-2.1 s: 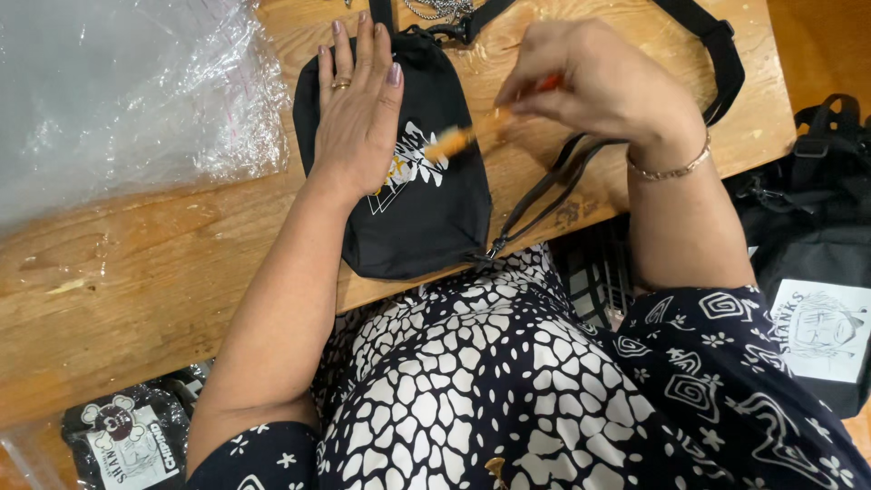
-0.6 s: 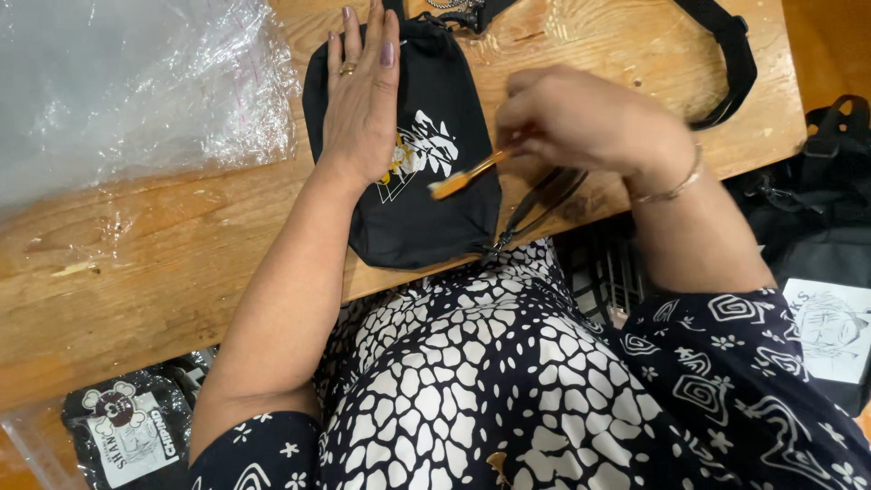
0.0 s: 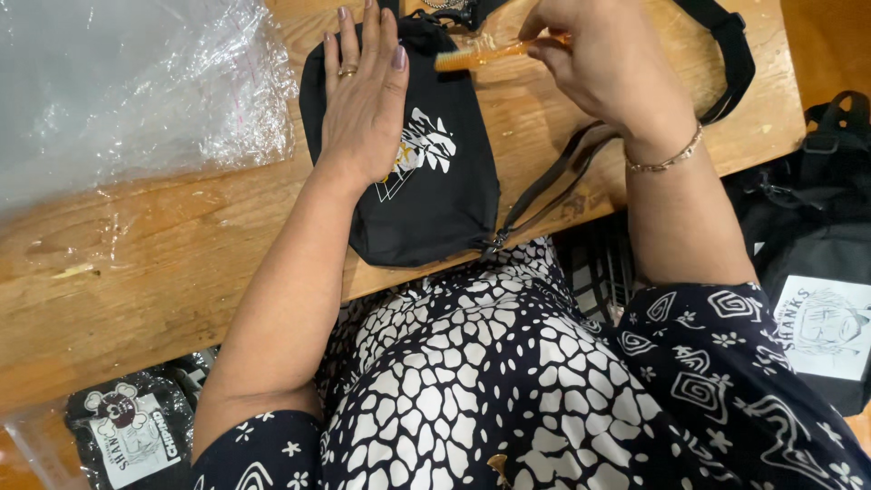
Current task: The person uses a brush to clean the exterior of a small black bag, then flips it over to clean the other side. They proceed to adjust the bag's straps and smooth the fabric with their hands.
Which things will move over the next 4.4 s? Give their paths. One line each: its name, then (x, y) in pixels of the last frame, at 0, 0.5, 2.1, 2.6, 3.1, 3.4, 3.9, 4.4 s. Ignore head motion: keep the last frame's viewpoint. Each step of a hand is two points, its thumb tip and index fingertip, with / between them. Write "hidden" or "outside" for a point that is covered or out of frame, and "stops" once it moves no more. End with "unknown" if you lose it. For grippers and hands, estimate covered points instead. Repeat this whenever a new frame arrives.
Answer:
orange brush: (506, 50) (492, 71) hidden (480, 69) (507, 168) (475, 206) (489, 188) (463, 171)
left hand: (401, 59)/(387, 9) (398, 56)/(387, 8) (445, 113)/(422, 76) (415, 94)/(403, 41) (438, 96)/(402, 40) (441, 98)/(403, 40) (443, 100)/(403, 39) (433, 96)/(405, 41)
right hand: (527, 44)/(529, 40) (511, 67)/(514, 64) unknown

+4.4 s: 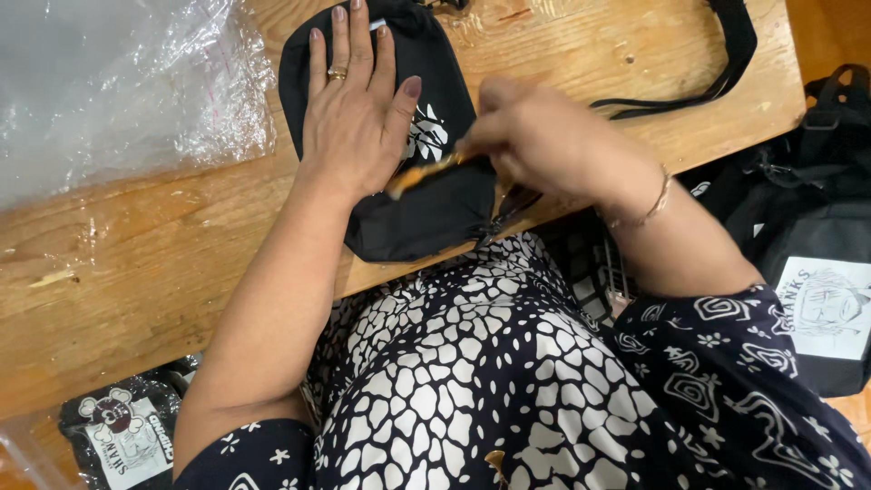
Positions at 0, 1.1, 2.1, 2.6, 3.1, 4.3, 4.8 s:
orange brush: (452, 161) (455, 126) (464, 133) (507, 11) (446, 66) (466, 142) (403, 41)
left hand: (416, 83)/(386, 25) (369, 65)/(392, 27) (382, 79)/outside (373, 84)/outside (313, 41)/outside (374, 86)/outside (375, 110)/outside
right hand: (481, 153)/(467, 148) (501, 112)/(473, 111) (515, 99)/(484, 99) (549, 27)/(525, 21) (503, 71)/(471, 68) (513, 112)/(485, 114) (437, 51)/(417, 39)

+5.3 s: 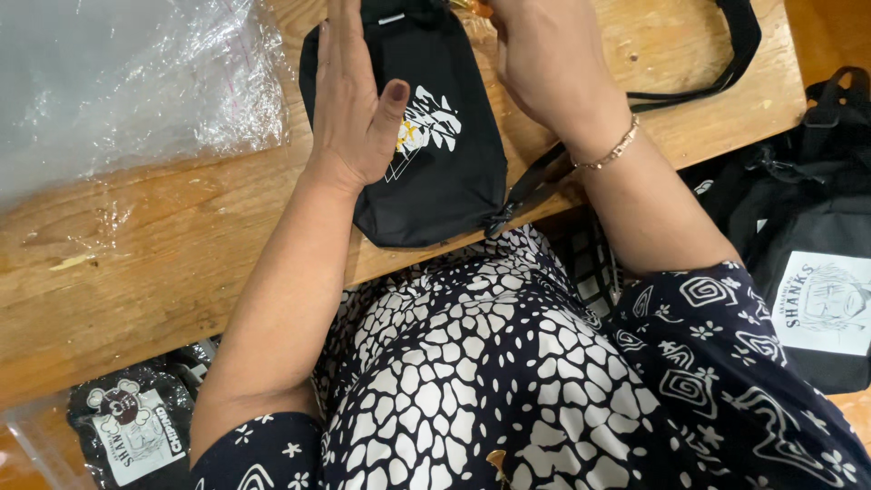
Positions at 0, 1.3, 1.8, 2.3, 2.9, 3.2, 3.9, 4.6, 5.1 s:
small black shoulder bag: (408, 120) (408, 120) (408, 120) (408, 120) (408, 120) (408, 120) (408, 120) (416, 127) (426, 132)
orange brush: hidden (488, 9) (499, 33) (502, 32) (480, 162) (492, 53) (528, 83) (421, 33) outside
left hand: (400, 91)/outside (401, 72)/outside (432, 76)/(379, 9) (422, 74)/(379, 8) (418, 73)/(380, 2) (418, 71)/(379, 4) (423, 68)/outside (389, 54)/outside (377, 37)/(357, 13)

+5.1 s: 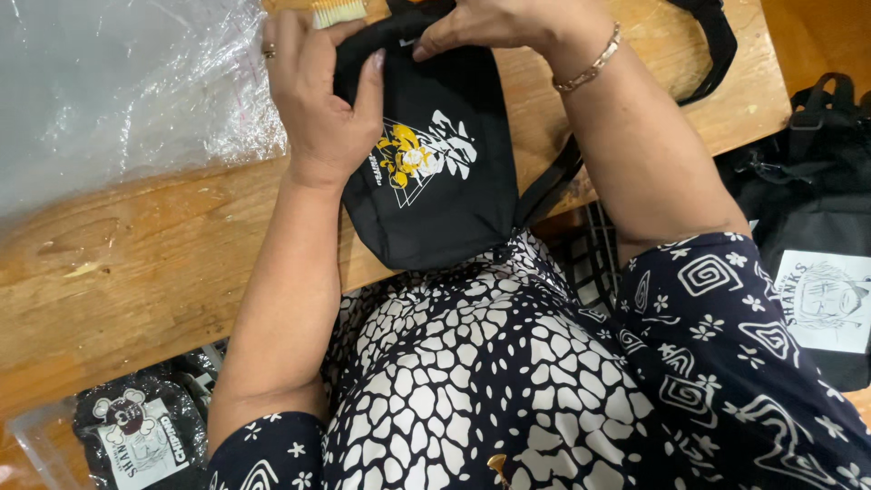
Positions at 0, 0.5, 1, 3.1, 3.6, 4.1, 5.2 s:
small black shoulder bag: (425, 139) (407, 46) (394, 112) (412, 117) stops
orange brush: (343, 12) (462, 139) (461, 211) (414, 26) (401, 38) (450, 85) (495, 69)
left hand: (377, 50)/(358, 28) (196, 10)/outside (342, 76)/(316, 21) (411, 108)/(366, 52) (422, 105)/(362, 58) (397, 88)/(365, 41) (387, 104)/(384, 47)
right hand: (414, 54)/(445, 34) (568, 47)/(576, 32) (482, 217)/(467, 194) (458, 38)/(438, 39) (430, 49)/(424, 39) (486, 75)/(466, 73) (519, 94)/(508, 88)

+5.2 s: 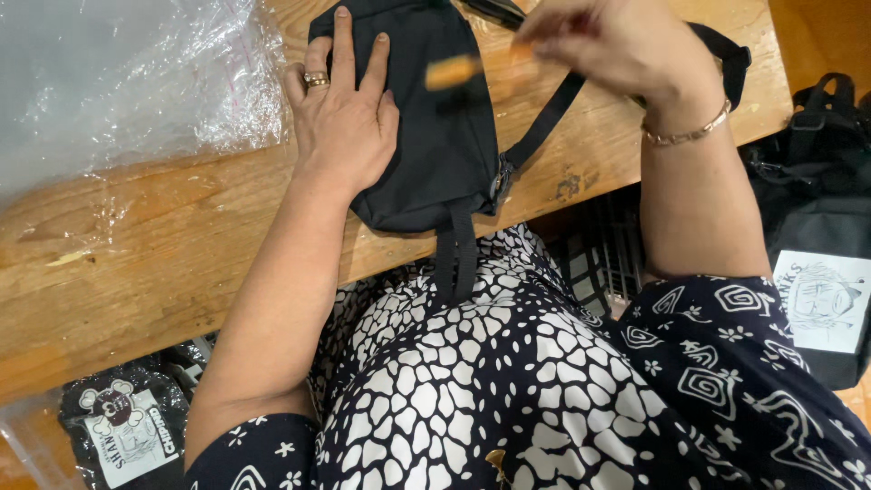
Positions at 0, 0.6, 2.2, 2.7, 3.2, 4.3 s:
orange brush: (495, 60) (437, 67) (484, 18) (448, 36) (477, 31) (500, 59)
left hand: (384, 94)/(382, 34) (356, 59)/(376, 37) (424, 112)/(351, 14) (426, 115)/(338, 11) (418, 106)/(379, 33) (411, 95)/(382, 31)
right hand: (519, 87)/(508, 80) (479, 57)/(463, 58) (507, 32)/(489, 28) (494, 43)/(480, 35) (527, 48)/(507, 42) (538, 61)/(529, 55)

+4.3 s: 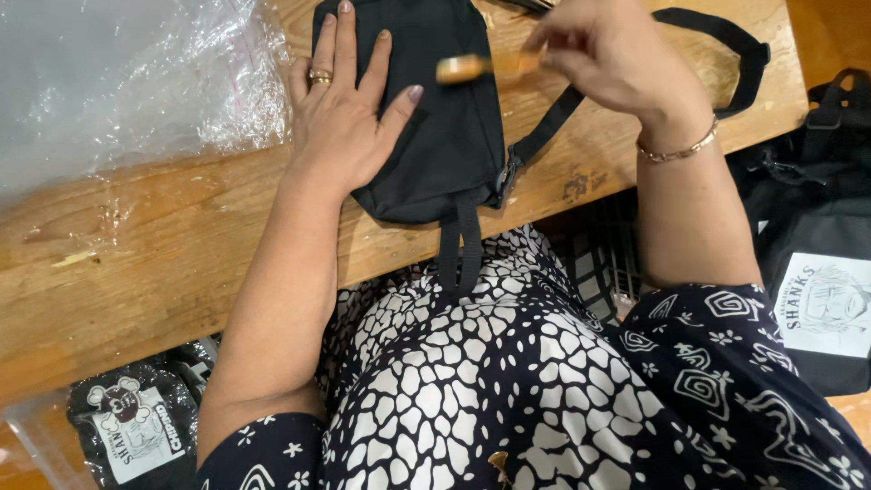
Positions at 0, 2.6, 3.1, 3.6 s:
orange brush: (506, 63) (414, 107) (409, 83) (403, 58)
left hand: (416, 99)/(388, 35) (299, 26)/outside (427, 97)/(356, 17) (454, 133)/(438, 77)
right hand: (545, 65)/(536, 59) (442, 117)/(432, 119) unknown

